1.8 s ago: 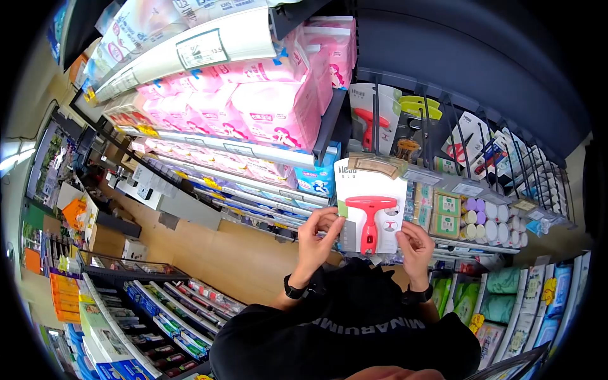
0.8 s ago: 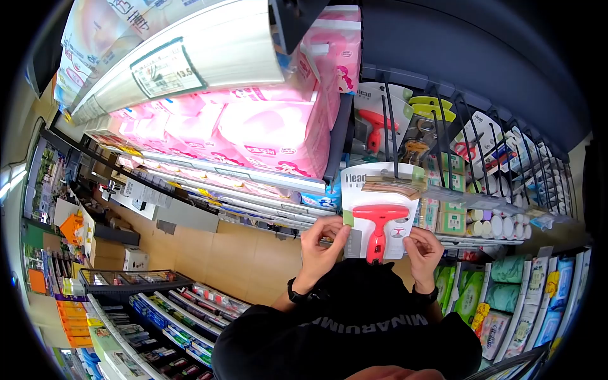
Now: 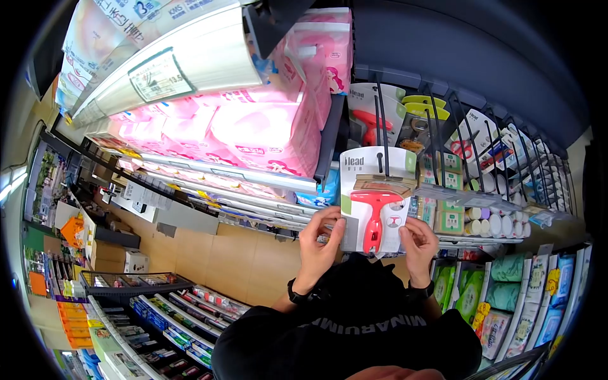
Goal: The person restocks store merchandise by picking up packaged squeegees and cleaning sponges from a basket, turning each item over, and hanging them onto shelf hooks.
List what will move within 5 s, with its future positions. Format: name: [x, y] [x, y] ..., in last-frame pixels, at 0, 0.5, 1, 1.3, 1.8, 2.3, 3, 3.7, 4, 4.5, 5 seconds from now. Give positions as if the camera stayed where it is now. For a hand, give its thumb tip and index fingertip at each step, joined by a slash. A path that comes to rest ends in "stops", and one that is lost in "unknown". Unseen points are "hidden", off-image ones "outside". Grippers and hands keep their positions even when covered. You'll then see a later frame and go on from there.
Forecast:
red squeegee on white card: [376, 203] [377, 160] [378, 138] stops
left hand: [342, 222]/[338, 210] [330, 225]/[326, 211] [330, 242]/[327, 233] [316, 260]/[313, 250] [264, 348]/[257, 339] outside outside outside outside outside unknown
right hand: [401, 230]/[404, 218] [402, 191]/[405, 182] [396, 172]/[398, 160] [401, 199]/[403, 187] [317, 330]/[303, 299] outside/[297, 373] outside outside outside unknown

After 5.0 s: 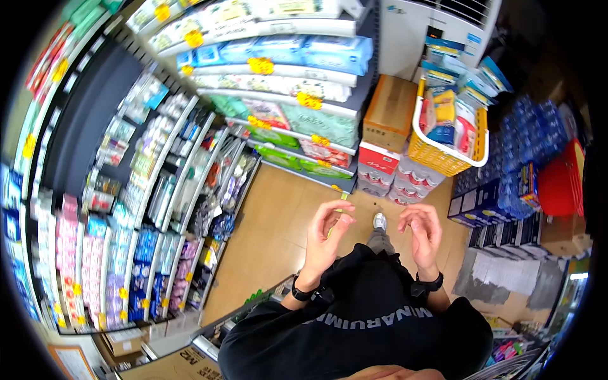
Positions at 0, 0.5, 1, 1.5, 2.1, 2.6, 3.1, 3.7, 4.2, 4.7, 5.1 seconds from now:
red squeegee on white card: [465, 127] [465, 127] [469, 126] [465, 128] [469, 115] [421, 112] [326, 176] [267, 247] [242, 213] [238, 174] [247, 161]
left hand: [349, 217]/[349, 204] [442, 149]/[444, 137] [471, 142]/[468, 131] [467, 140]/[462, 129] [460, 122]/[455, 116] [413, 123]/[409, 118] [319, 204]/[315, 196] [262, 282]/[257, 270] [238, 249]/[234, 238] [235, 205]/[233, 197] [242, 177]/[240, 172]
right hand: [414, 221]/[410, 206] [474, 160]/[475, 151] [468, 142]/[476, 140] [462, 144]/[473, 135] [475, 135]/[481, 126] [442, 130]/[446, 112] [362, 167]/[353, 153] [295, 241]/[284, 228] [269, 199]/[257, 188] [261, 155]/[250, 151] [263, 145]/[256, 145]

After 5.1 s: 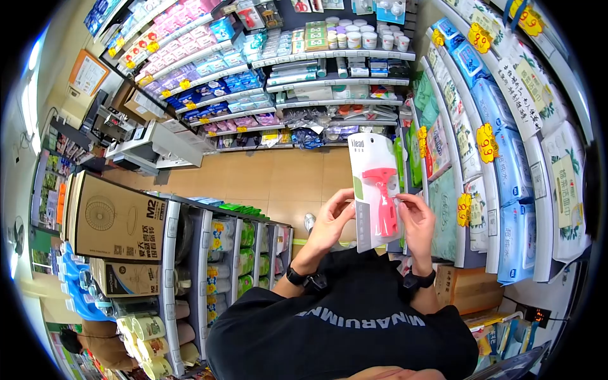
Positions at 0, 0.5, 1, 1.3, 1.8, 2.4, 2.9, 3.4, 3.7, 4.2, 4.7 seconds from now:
red squeegee on white card: [376, 191] [380, 196] [382, 196] [380, 194] [379, 196] [378, 194] [378, 195] [377, 196] [374, 200] [374, 207] [372, 194]
left hand: [356, 205]/[361, 192] [370, 206]/[378, 197] [362, 206]/[359, 193] [351, 204]/[355, 195] [350, 206]/[354, 196] [348, 204]/[352, 195] [347, 203]/[353, 195] [348, 207]/[352, 197] [357, 213]/[358, 194] [375, 223]/[369, 202] [350, 205]/[344, 191]
right hand: [401, 205]/[399, 196] [382, 216]/[383, 202] [410, 211]/[405, 199] [406, 212]/[405, 199] [406, 216]/[409, 200] [406, 215]/[408, 200] [405, 216]/[409, 199] [400, 217]/[407, 200] [388, 221]/[394, 206] [375, 230]/[375, 212] [402, 212]/[398, 203]

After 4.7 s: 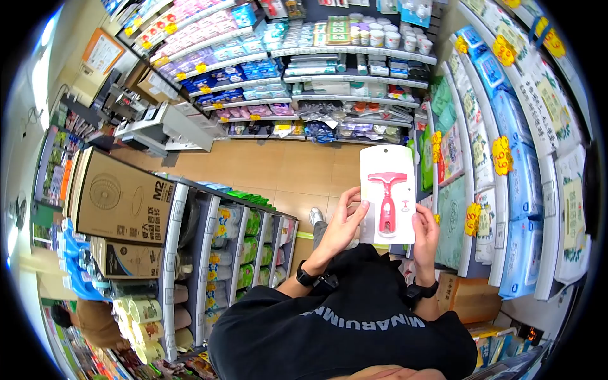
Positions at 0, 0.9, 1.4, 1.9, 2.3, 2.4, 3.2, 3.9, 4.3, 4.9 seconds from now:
red squeegee on white card: [388, 194] [313, 112] [274, 68] [257, 55] [252, 36] [252, 32] [254, 15] [257, 14] [257, 13] [253, 9]
left hand: [365, 203]/[359, 188] [291, 120]/[292, 119] [256, 75]/[259, 73] [241, 68]/[242, 65] [239, 48]/[239, 44] [239, 44]/[239, 40] [242, 25]/[243, 22] [244, 23]/[245, 21] [244, 22]/[245, 20] [244, 6]/[237, 1]
right hand: [416, 216]/[412, 206] [343, 132]/[343, 125] [297, 81]/[299, 76] [277, 65]/[279, 63] [268, 41]/[269, 40] [267, 38]/[268, 37] [266, 23]/[268, 21] stops

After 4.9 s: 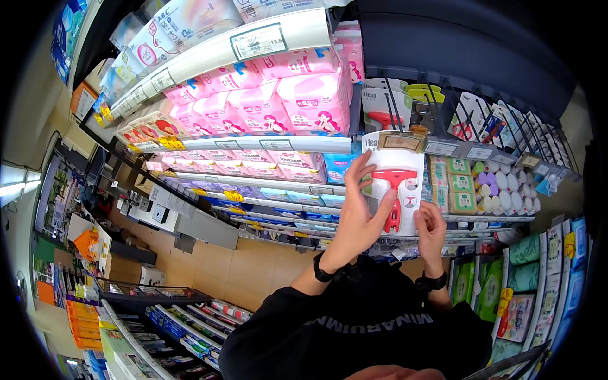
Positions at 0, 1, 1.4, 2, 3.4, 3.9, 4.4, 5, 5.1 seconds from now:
red squeegee on white card: [393, 184] [400, 185] [398, 173] [390, 137] stops
left hand: [391, 193]/[364, 155] [399, 182]/[368, 141] [400, 188]/[373, 149] [398, 212]/[392, 188] [404, 360]/[401, 334] outside/[481, 369] unknown
right hand: [416, 213]/[415, 205] [419, 210]/[418, 202] [419, 199]/[417, 190] [410, 162]/[409, 157] [433, 364]/[443, 344] outside unknown

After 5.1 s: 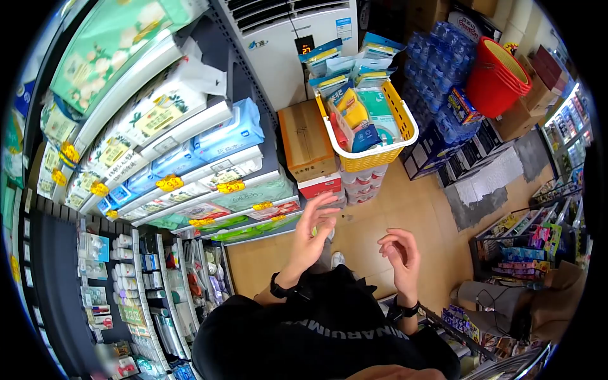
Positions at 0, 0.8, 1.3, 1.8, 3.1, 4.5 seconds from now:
red squeegee on white card: [339, 127] [339, 127] [336, 125] [348, 107] [233, 319] [230, 330]
left hand: [333, 220]/[329, 194] [317, 132]/[315, 121] [331, 126]/[325, 117] [344, 132]/[330, 127] [247, 353]/[237, 351] [239, 350]/[228, 348]
right hand: [387, 247]/[389, 232] [353, 129]/[353, 118] [345, 123]/[347, 123] [370, 106]/[367, 103] [241, 307]/[230, 305] [229, 331]/[221, 334]

